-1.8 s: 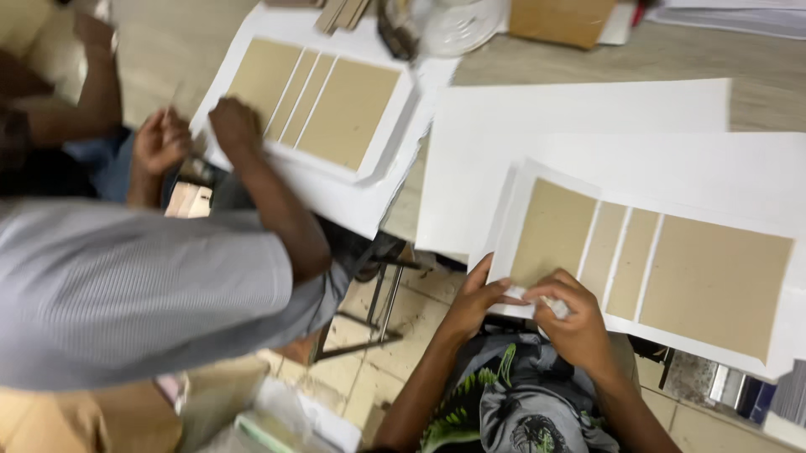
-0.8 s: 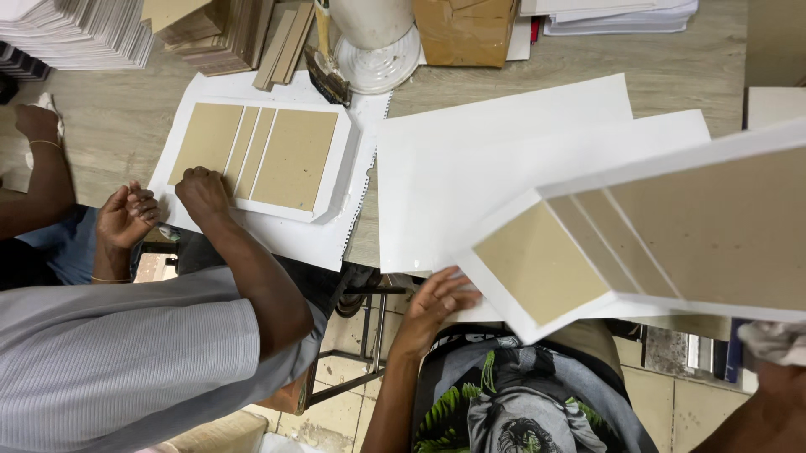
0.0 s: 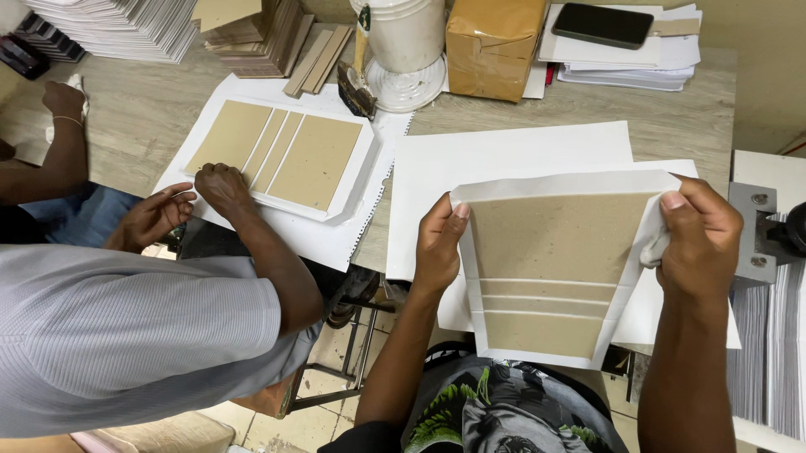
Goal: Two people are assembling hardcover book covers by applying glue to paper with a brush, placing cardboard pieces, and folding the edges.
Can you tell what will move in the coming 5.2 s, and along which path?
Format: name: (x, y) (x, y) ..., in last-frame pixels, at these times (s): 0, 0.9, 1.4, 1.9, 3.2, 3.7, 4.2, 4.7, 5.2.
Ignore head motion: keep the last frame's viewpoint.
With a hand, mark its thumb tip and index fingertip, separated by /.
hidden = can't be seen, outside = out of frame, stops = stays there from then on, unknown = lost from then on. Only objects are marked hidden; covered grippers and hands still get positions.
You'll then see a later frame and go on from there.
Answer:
white paper book cover with cardboard panels: (552, 267) (555, 277) (558, 283) (558, 281) (557, 279) (554, 281) (561, 281) (554, 281) (555, 286)
crumpled white rag: (655, 248) (643, 249) (651, 256) (644, 256) hidden hidden (661, 171) (614, 202) (550, 192)
left hand: (465, 212)/(482, 210) (478, 210)/(484, 228) (463, 215)/(493, 221) (476, 205)/(470, 236) (539, 207)/(539, 182) (609, 235)/(614, 197) (611, 238)/(607, 213) (585, 233)/(557, 195) (560, 222)/(552, 200)
right hand: (671, 198)/(658, 227) (683, 210)/(682, 269) (677, 213)/(681, 261) (669, 210)/(678, 260) (635, 205)/(622, 202) (617, 221)/(620, 210) (645, 170)/(661, 155) (622, 221)/(616, 214) (568, 208)/(551, 200)

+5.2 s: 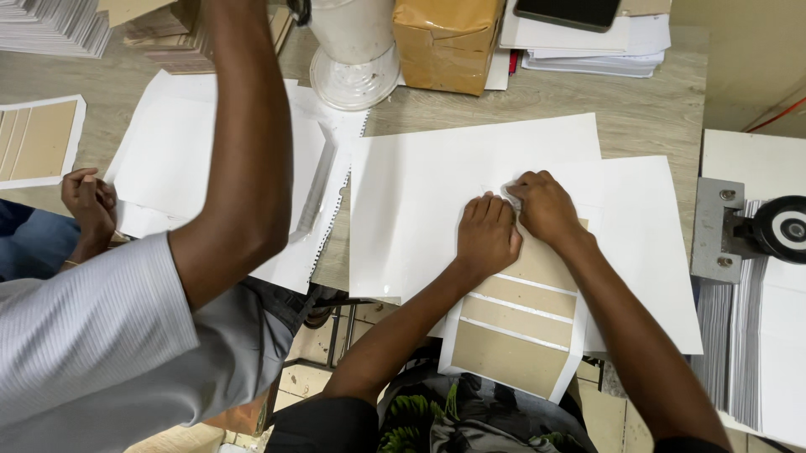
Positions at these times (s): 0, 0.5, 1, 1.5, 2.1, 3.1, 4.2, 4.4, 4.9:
white paper book cover with cardboard panels: (519, 299) (518, 295) (520, 291) (518, 298) (518, 298) (508, 255) (470, 339) (473, 317) (497, 296)
crumpled white rag: (513, 195) (542, 199) (544, 203) (468, 193) (620, 239) (618, 272) (618, 272) (618, 272) (603, 256)
left hand: (522, 232)/(514, 207) (489, 237)/(500, 232) (492, 233)/(502, 227) (490, 232)/(499, 227) (477, 233)/(495, 221) (445, 263)/(455, 249) (436, 326)/(408, 290) (373, 321)/(344, 293) (473, 363)/(461, 295)
right hand: (531, 212)/(515, 203) (554, 214)/(548, 208) (555, 215)/(557, 214) (474, 191)/(472, 192) (644, 216)/(630, 218) (617, 306)/(612, 299) (545, 328)/(548, 336) (590, 306)/(592, 314) (614, 256)/(613, 240)

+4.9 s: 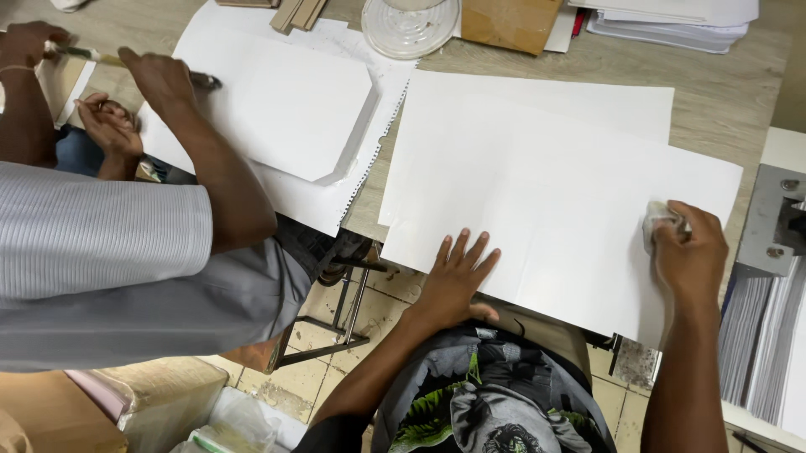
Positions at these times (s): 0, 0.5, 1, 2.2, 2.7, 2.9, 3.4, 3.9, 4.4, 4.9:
white paper book cover with cardboard panels: (535, 258) (536, 252) (541, 250) (531, 240) (525, 239) (525, 239) (523, 240) (517, 239) (515, 234) (515, 242)
crumpled white rag: (661, 223) (525, 281) (555, 187) (520, 261) (554, 189) (535, 252) (541, 261) (536, 207) (530, 209) (524, 222)
left hand: (501, 321)/(497, 253) (512, 267)/(507, 231) (505, 308)/(505, 244) (466, 292)/(467, 261) (467, 291)/(466, 266) (466, 291)/(466, 266) (466, 291)/(467, 265) (468, 290)/(468, 265) (449, 283)/(460, 255) (445, 281)/(454, 249)
right hand: (666, 230)/(668, 214) (534, 282)/(529, 278) (555, 200)/(552, 203) (489, 277)/(487, 278) (524, 202)/(519, 200) (508, 268)/(506, 262) (518, 290)/(503, 262) (511, 226)/(503, 205) (505, 227)/(494, 206) (502, 240)/(492, 217)

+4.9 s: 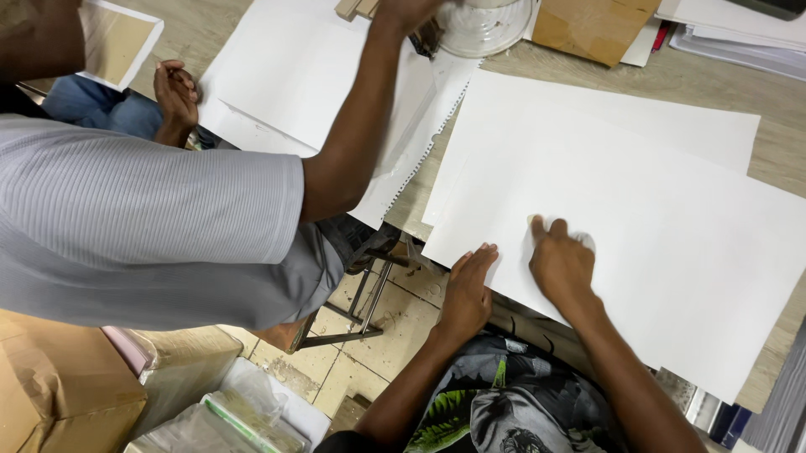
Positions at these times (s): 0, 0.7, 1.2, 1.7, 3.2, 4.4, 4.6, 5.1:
white paper book cover with cardboard panels: (563, 260) (575, 256) (580, 238) (580, 245) (584, 222) (587, 247) stops
crumpled white rag: (578, 242) (529, 359) (640, 356) (617, 331) (542, 274) (544, 258) (549, 242) (566, 205)
left hand: (483, 290)/(498, 260) (498, 295)/(506, 262) (508, 264)/(519, 252) (518, 265)/(522, 250) (513, 265)/(518, 240) (504, 262)/(520, 243) (504, 260)/(520, 244) (506, 253)/(521, 243)
right hand: (548, 256)/(539, 230) (523, 359)/(517, 364) (683, 329)/(668, 369) (659, 317)/(630, 305) (546, 312)/(541, 281) (548, 298)/(547, 267) (557, 281)/(554, 249) (574, 246)/(567, 216)

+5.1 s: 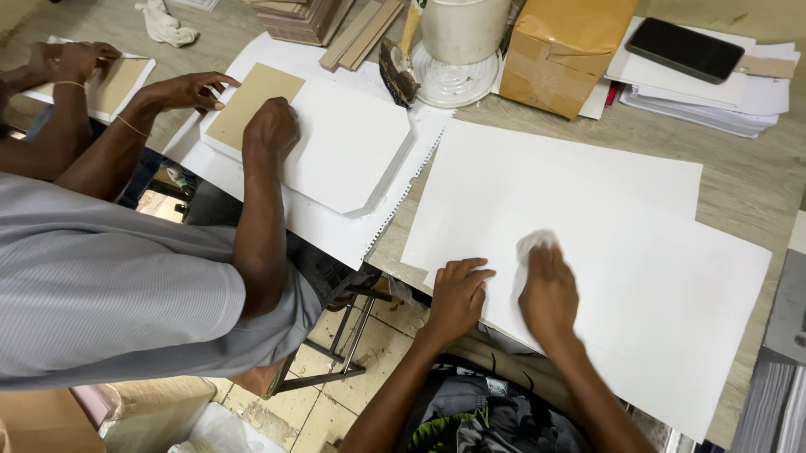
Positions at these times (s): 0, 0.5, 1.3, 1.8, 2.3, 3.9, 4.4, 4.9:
white paper book cover with cardboard panels: (554, 287) (560, 299) (595, 271) (566, 268) (566, 294) hidden (558, 277) (550, 278)
crumpled white rag: (536, 245) (667, 359) (664, 360) (642, 341) (657, 363) hidden hidden (593, 313)
left hand: (482, 291)/(496, 281) (438, 237)/(440, 221) (439, 254)/(434, 252) (422, 268)/(428, 253) (419, 260)/(417, 257) (404, 286)/(444, 285) (512, 308)/(510, 312) (506, 305)/(499, 318)
right hand: (545, 284)/(538, 256) (698, 371)/(676, 351) (701, 346)/(696, 371) (682, 323)/(695, 360) (695, 331)/(700, 357) unknown

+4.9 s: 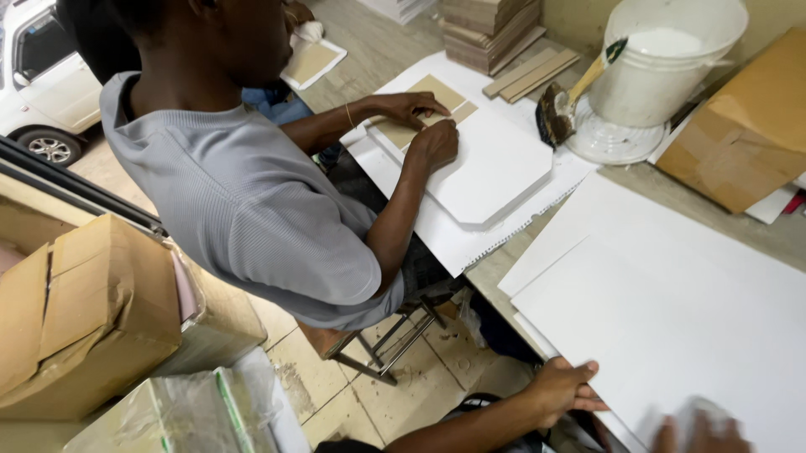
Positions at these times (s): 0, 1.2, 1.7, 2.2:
crumpled white rag: (699, 418) (640, 413) (689, 370) (727, 339)
right hand: (638, 420)/(660, 429) (632, 424)/(627, 413) (677, 386)/(668, 378) (719, 353)/(708, 343)

